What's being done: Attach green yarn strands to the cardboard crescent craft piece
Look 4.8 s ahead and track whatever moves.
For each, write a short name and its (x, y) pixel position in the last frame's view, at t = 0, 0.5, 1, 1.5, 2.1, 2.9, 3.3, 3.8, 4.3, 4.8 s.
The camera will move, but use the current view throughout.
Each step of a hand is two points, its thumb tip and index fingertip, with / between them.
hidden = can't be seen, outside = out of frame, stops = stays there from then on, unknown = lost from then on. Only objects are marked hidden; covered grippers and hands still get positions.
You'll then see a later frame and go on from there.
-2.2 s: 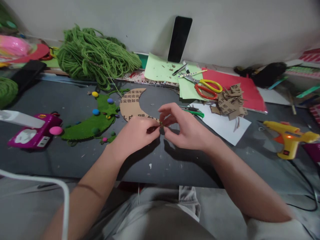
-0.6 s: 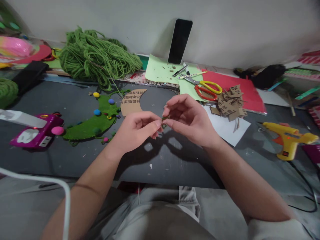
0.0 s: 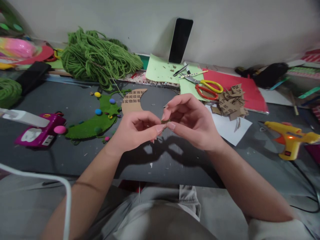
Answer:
small cardboard piece with green yarn: (165, 124) (166, 129) (166, 131) (165, 124) (164, 127) (164, 129) (165, 128) (163, 124) (162, 125) (162, 128)
left hand: (167, 129)/(161, 131) (171, 132)/(161, 140) (170, 132)/(162, 141) (165, 127)/(157, 137) (165, 130)/(160, 137) (164, 134)/(158, 141) (162, 132)/(158, 139) (165, 130)/(162, 134) (165, 129)/(160, 138) (165, 131)/(162, 138)
right hand: (171, 126)/(170, 107) (169, 132)/(163, 107) (168, 133)/(162, 109) (167, 129)/(167, 105) (166, 137)/(166, 110) (168, 137)/(166, 111) (169, 135)/(167, 108) (164, 134)/(164, 108) (163, 131)/(163, 110) (166, 131)/(163, 109)

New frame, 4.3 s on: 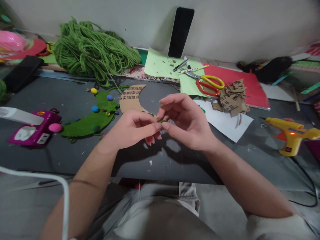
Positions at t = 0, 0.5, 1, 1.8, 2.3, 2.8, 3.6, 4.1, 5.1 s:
small cardboard piece with green yarn: (162, 122) (162, 125) (163, 126) (163, 129) stops
left hand: (164, 127)/(159, 136) (164, 128)/(161, 135) (164, 130)/(162, 135) (163, 131)/(159, 138) (163, 132)/(158, 140) (166, 133)/(156, 141) (165, 132)/(157, 140) (165, 134)/(154, 140) (164, 135)/(154, 141)
right hand: (163, 128)/(162, 106) (165, 128)/(163, 105) (165, 128)/(162, 105) (167, 131)/(163, 107) (168, 129)/(163, 107) (168, 132)/(161, 109) (167, 133)/(161, 108) (166, 134)/(160, 109) (166, 135)/(159, 112)

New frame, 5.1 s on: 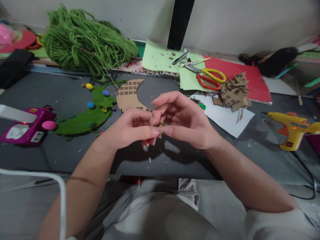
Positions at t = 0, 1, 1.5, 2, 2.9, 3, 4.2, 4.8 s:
right hand: (164, 132)/(157, 106) (164, 130)/(156, 108) (165, 131)/(156, 108) (164, 132)/(155, 108) (165, 132)/(155, 109) (165, 131)/(155, 109) (165, 132)/(155, 111) (167, 132)/(154, 113)

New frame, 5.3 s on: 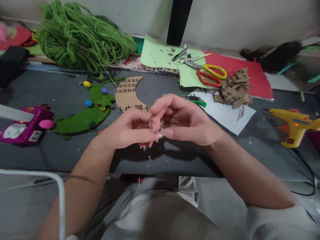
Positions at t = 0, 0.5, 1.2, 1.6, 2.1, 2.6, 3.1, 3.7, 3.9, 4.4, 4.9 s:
left hand: (161, 136)/(148, 139) (163, 138)/(147, 140) (166, 138)/(149, 141) (165, 140)/(151, 142) (165, 141)/(151, 143) (164, 141)/(153, 145) (164, 142)/(152, 145) (162, 142)/(152, 146) (161, 142)/(152, 144) (161, 140)/(150, 142) (161, 140)/(150, 141)
right hand: (167, 134)/(155, 113) (167, 135)/(154, 117) (167, 137)/(154, 117) (170, 138)/(154, 121) (170, 139)/(153, 123) (169, 140)/(155, 125) (170, 139)/(154, 125) (171, 140)/(154, 125) (171, 140)/(156, 126) (168, 138)/(155, 124) (169, 138)/(156, 124)

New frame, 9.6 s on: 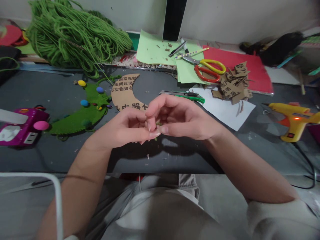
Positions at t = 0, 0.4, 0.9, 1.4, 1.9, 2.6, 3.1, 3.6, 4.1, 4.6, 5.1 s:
small cardboard piece with green yarn: (158, 127) (157, 127) (158, 127) (158, 128) (157, 128) (158, 127) (158, 127) (156, 119) (153, 110) (152, 110) (150, 104)
left hand: (158, 135)/(146, 136) (160, 137)/(145, 137) (159, 138)/(144, 139) (159, 137)/(146, 138) (157, 139)/(143, 140) (159, 139)/(145, 139) (158, 137)/(146, 138) (155, 124)/(148, 127) (154, 115)/(150, 121) (157, 118)/(149, 124) (152, 112)/(148, 119)
right hand: (163, 132)/(151, 117) (162, 136)/(150, 119) (164, 134)/(151, 118) (162, 134)/(150, 118) (162, 137)/(151, 122) (161, 136)/(150, 121) (162, 136)/(150, 121) (167, 121)/(156, 103) (155, 116)/(160, 98) (155, 118)/(161, 95) (153, 117)/(165, 84)

